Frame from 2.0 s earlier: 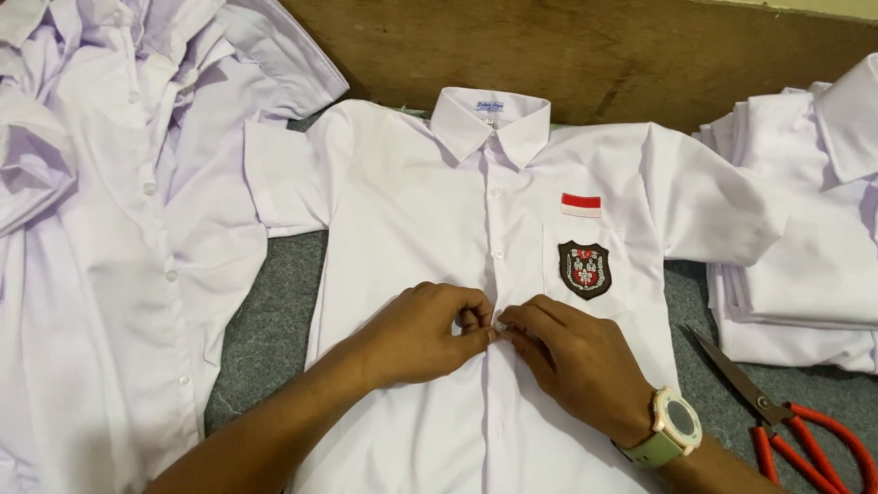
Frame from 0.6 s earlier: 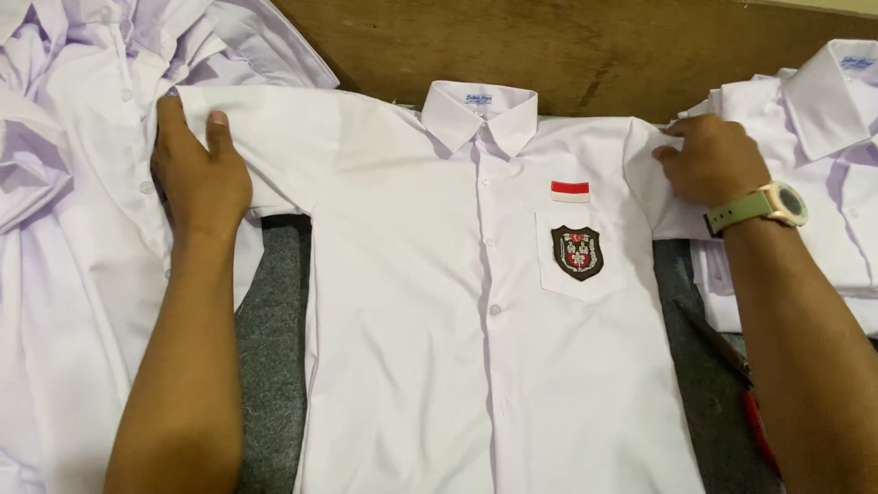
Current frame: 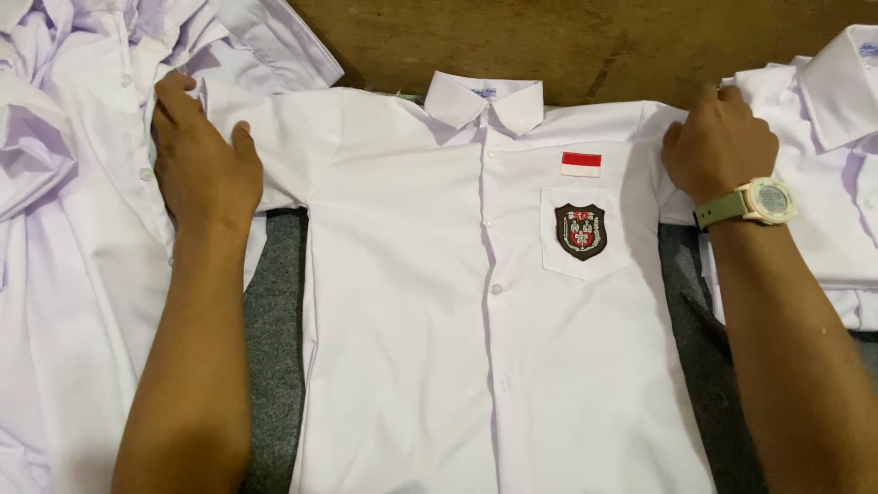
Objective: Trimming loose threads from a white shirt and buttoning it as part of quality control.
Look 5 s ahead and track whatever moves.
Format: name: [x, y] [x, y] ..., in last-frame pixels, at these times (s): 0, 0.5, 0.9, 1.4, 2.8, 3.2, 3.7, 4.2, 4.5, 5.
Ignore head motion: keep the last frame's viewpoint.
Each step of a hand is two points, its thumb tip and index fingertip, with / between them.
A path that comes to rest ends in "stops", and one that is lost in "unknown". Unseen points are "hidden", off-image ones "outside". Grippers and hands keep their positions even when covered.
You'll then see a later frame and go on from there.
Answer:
left hand: [236, 130]/[191, 91] [350, 202]/[278, 193] [323, 246]/[300, 205] [314, 196]/[280, 175] [517, 388]/[516, 357] [513, 424]/[517, 419] [476, 486]/[488, 480] [478, 373]/[474, 377] [505, 393]/[506, 379] [504, 383]/[504, 382]
right hand: [681, 124]/[706, 110] [465, 110]/[487, 88] [489, 88]/[504, 93] [485, 93]/[503, 99] [529, 251]/[502, 231] [503, 247]/[493, 228] [511, 272]/[536, 276] [528, 377]/[563, 376] [547, 379]/[550, 393] [551, 390]/[538, 394]

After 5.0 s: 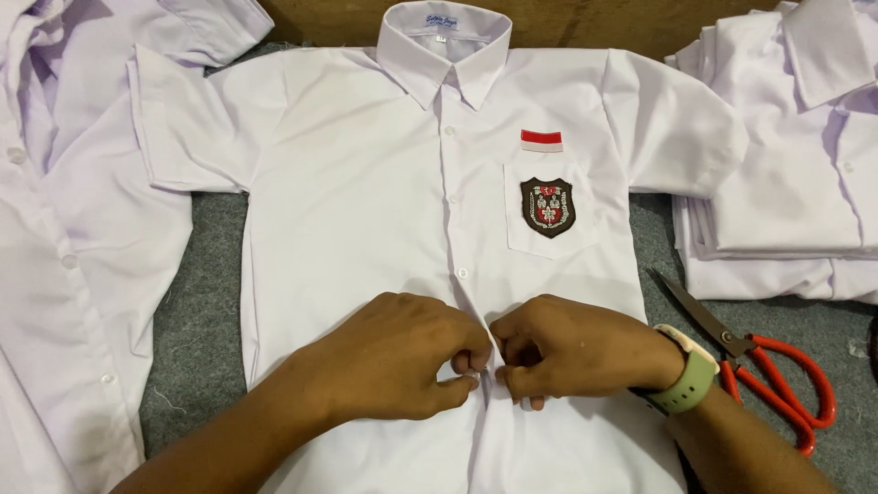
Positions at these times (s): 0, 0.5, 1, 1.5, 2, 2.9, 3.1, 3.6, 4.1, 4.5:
large scissors with bright red handles: [734, 343] [734, 343] [734, 343] [734, 343] [734, 343] [734, 343] [734, 343] [734, 344] [786, 372] [555, 284]
left hand: [464, 379]/[464, 376] [473, 385]/[466, 376] [487, 375]/[482, 384] [476, 361]/[477, 373] [479, 361]/[484, 375] [492, 367]/[482, 377] [490, 368]/[480, 374] [486, 365]/[474, 376] [499, 349]/[487, 360] [478, 306]/[493, 291]
right hand: [515, 382]/[502, 386] [507, 378]/[502, 391] [491, 382]/[504, 383] [497, 375]/[502, 374] [508, 389]/[515, 380] [521, 363]/[511, 378] [536, 357]/[528, 369] [756, 385]/[758, 336] [814, 440]/[843, 369] [571, 335]/[566, 257]

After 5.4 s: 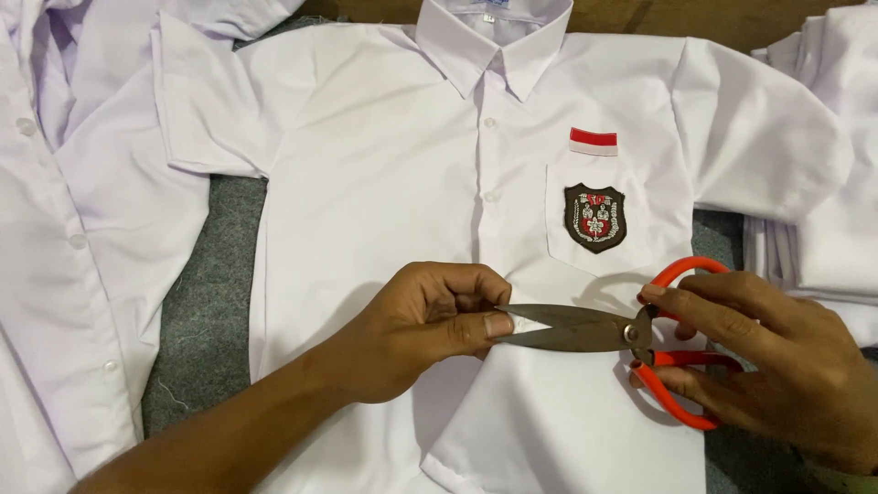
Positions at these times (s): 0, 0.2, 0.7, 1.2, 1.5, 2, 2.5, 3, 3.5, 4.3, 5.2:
large scissors with bright red handles: [634, 333] [633, 333] [638, 335] [636, 336] [637, 334] [636, 339] [638, 336] [638, 341] [670, 327] [647, 346] [646, 342]
left hand: [506, 322]/[504, 332] [507, 323]/[505, 333] [509, 324]/[510, 325] [510, 320]/[509, 327] [512, 325]/[508, 330] [509, 326]/[510, 332] [511, 333]/[507, 335] [511, 333]/[508, 336] [508, 333]/[504, 341] [512, 336]/[516, 337] [513, 342]/[514, 336]
right hand: [658, 375]/[660, 295] [649, 366]/[654, 299] [665, 366]/[665, 298] [657, 373]/[659, 300] [660, 367]/[659, 302] [659, 368]/[661, 303] [670, 376]/[668, 301] [671, 379]/[665, 305] [681, 353]/[691, 285] [660, 383]/[663, 304] [675, 373]/[668, 301]

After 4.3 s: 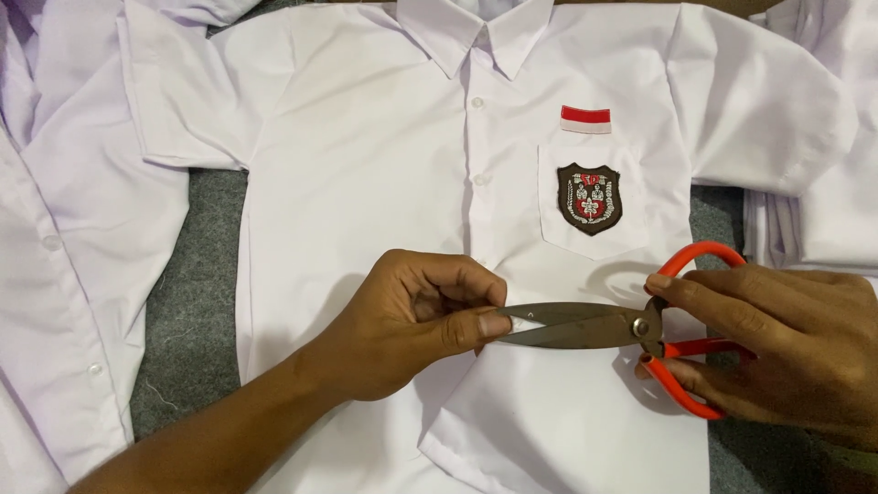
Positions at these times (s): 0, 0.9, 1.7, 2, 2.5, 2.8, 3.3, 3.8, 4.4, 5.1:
white short-sleeved shirt with pocket badge: [473, 250] [474, 252] [476, 253] [476, 253] [476, 254] [477, 255] [473, 260] [471, 271] [459, 283] [466, 270]
large scissors with bright red handles: [643, 327] [642, 323] [639, 324] [640, 328] [639, 330] [641, 327] [788, 361] [843, 415] outside outside
left hand: [503, 322]/[508, 323] [504, 328]/[505, 322] [502, 327]/[507, 323] [501, 323]/[508, 324] [501, 328]/[508, 324] [506, 331]/[506, 326] [502, 329]/[492, 337] [502, 332]/[498, 339] [495, 330]/[503, 334] [508, 340]/[502, 347]
right hand: [658, 365]/[660, 283] [674, 354]/[665, 279] [669, 359]/[666, 286] [648, 354]/[659, 287] [670, 358]/[660, 286] [668, 363]/[667, 287] [793, 415]/[831, 324] [859, 479]/outside [508, 353]/[495, 338] [521, 371]/[533, 334]

